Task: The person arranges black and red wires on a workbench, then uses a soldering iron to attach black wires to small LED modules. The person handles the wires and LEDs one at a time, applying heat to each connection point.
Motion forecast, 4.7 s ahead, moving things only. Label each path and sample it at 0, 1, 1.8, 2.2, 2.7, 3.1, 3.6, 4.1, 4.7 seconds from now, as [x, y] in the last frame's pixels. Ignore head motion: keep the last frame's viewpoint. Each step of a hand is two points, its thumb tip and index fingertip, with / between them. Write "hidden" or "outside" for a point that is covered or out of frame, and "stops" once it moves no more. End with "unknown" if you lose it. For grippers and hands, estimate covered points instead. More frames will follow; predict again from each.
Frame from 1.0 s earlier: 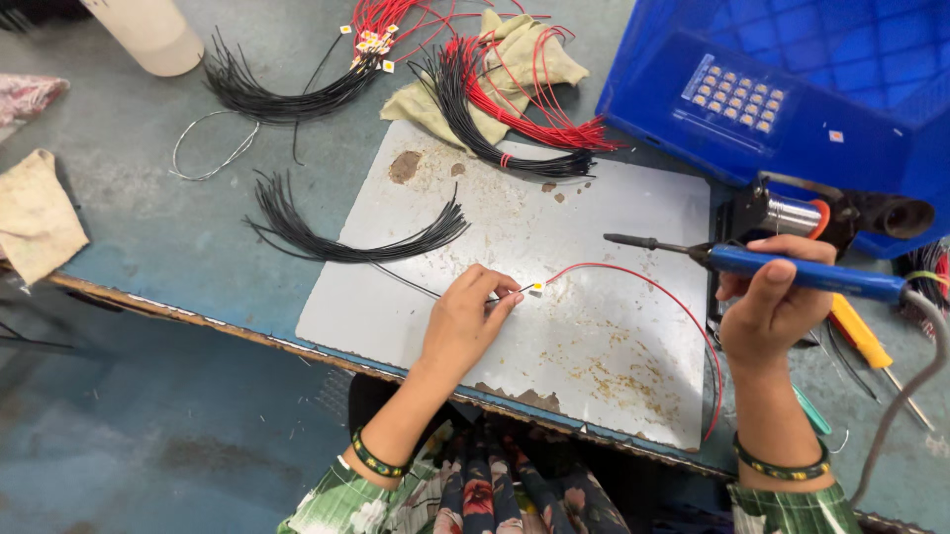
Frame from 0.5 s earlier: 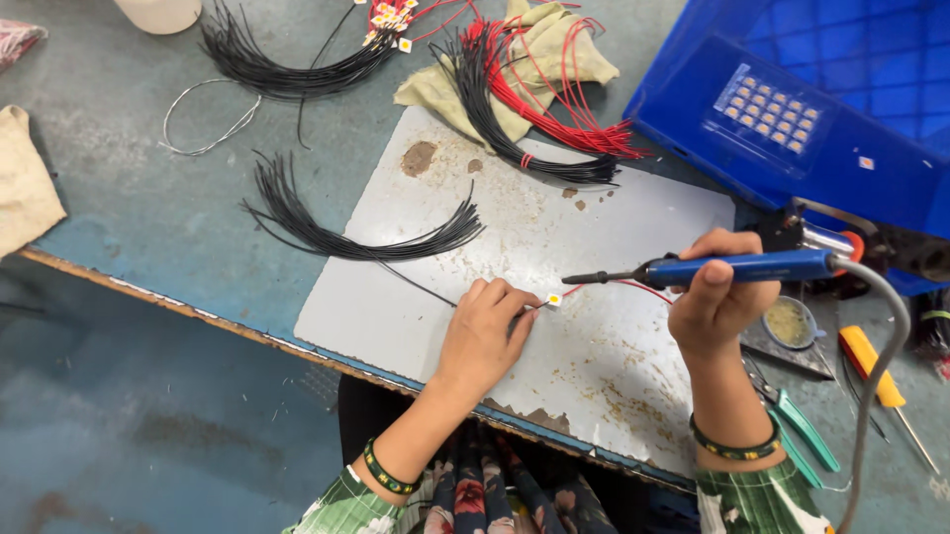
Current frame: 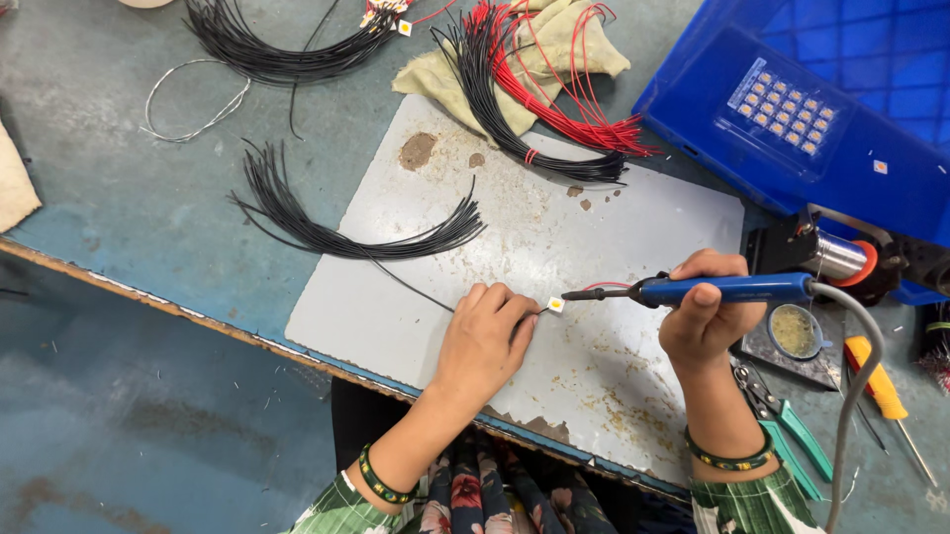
blue soldering iron: [689, 291] [660, 300] [654, 302] [647, 307] [644, 307] [644, 306] [642, 305] [636, 307] [666, 305]
right hand: [704, 296]/[688, 274] [669, 304]/[658, 284] [659, 303]/[649, 284] [646, 305]/[644, 288] [643, 313]/[643, 289] [640, 309]/[641, 287] [637, 305]/[639, 286] [634, 309]/[637, 289] [671, 308]/[675, 283]

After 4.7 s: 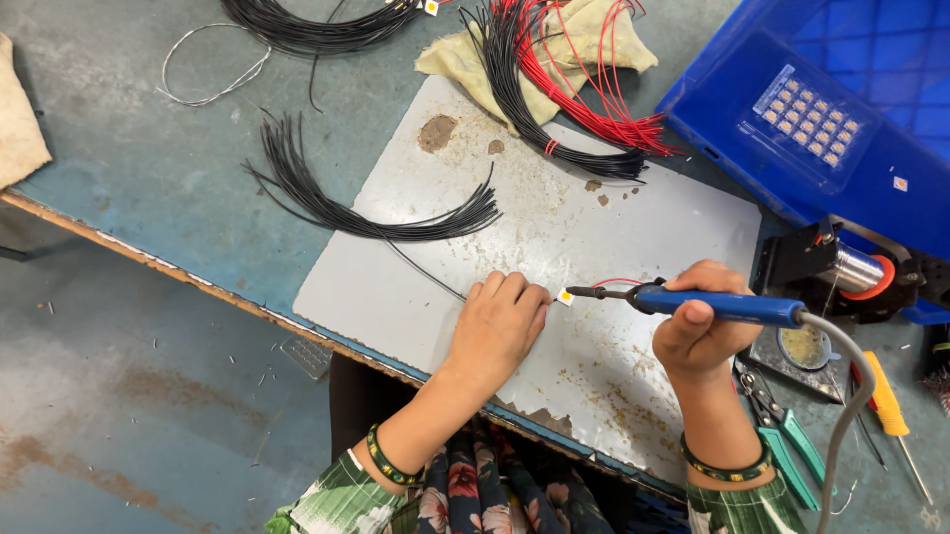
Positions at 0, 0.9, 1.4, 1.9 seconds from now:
blue soldering iron: [686, 303] outside outside outside
single black wire: [463, 298] [440, 298] stops
right hand: [689, 306]/[692, 281] outside outside [869, 369]/[890, 358]

